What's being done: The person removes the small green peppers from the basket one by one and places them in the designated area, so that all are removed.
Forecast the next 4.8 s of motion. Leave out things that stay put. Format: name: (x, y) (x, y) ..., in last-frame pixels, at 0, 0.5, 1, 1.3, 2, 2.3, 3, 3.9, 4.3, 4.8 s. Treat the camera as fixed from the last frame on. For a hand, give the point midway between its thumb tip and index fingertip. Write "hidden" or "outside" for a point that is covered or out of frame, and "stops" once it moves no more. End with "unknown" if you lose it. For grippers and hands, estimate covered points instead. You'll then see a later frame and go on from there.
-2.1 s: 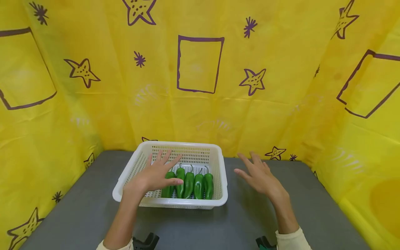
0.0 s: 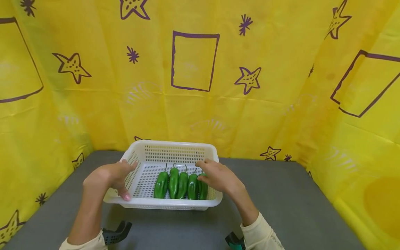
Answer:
small green pepper: (203, 187) (203, 183) (203, 178) (203, 178) (198, 174) (197, 171) (200, 165) (216, 149) (224, 147) (233, 155)
right hand: (194, 175) (192, 198) (195, 198) (196, 194) (197, 188) (198, 181) (207, 167) (222, 156) (227, 155) (236, 167)

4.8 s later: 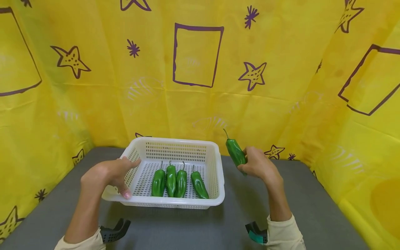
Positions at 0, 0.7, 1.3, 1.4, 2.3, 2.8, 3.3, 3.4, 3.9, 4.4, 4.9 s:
small green pepper: (236, 154) (241, 179) (239, 188) (238, 188) (238, 191) stops
right hand: (239, 166) (245, 190) (237, 188) (236, 190) (240, 197) (237, 178) (225, 169) (222, 168) (202, 174) (194, 189) (192, 197)

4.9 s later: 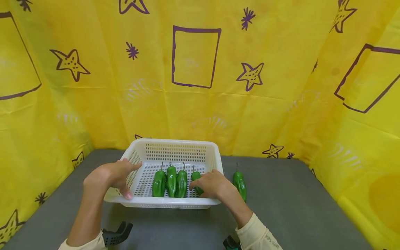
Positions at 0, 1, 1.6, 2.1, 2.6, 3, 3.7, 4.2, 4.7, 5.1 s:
small green pepper: (198, 184) (198, 185) (197, 183) (194, 175) (200, 158) (206, 155) (212, 154) (226, 155) (243, 162) (255, 176)
right hand: (193, 197) (196, 186) (195, 198) (193, 190) (196, 170) (202, 166) (208, 165) (221, 164) (238, 168) (251, 172)

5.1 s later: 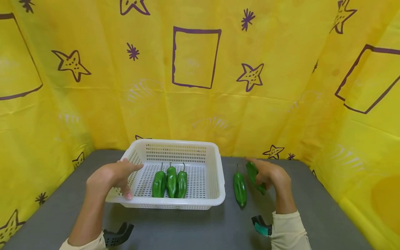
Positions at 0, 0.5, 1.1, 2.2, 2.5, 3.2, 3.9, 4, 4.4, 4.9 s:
small green pepper: (255, 177) (253, 187) (251, 190) stops
small green pepper: (182, 183) (182, 183) (182, 183) (182, 183) (182, 183) (182, 183) (183, 183) (183, 183) (185, 183) (187, 173)
right hand: (252, 172) (252, 180) (251, 190) (241, 170) (227, 167) (183, 185) (180, 196) (181, 197) (184, 195) (188, 187)

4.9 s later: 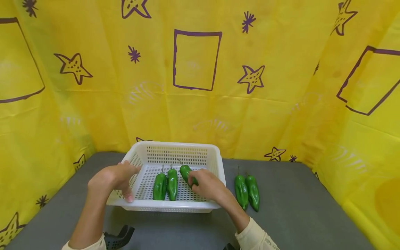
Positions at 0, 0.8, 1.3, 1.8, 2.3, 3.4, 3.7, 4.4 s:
small green pepper: (188, 175) (189, 167) (198, 161) (211, 158) (221, 158) (256, 169) (264, 177) (264, 190)
right hand: (189, 189) (190, 171) (199, 168) (213, 165) (224, 164) (259, 167) (268, 174) (264, 188)

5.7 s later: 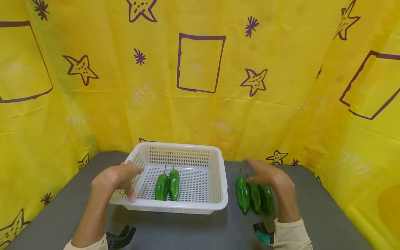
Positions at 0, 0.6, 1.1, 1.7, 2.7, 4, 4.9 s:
small green pepper: (174, 185) (174, 185) (174, 185) (174, 185) (178, 184) (185, 182) (183, 169)
right hand: (242, 173) (200, 177) (179, 188) (174, 192) (177, 199) (186, 196) (189, 178)

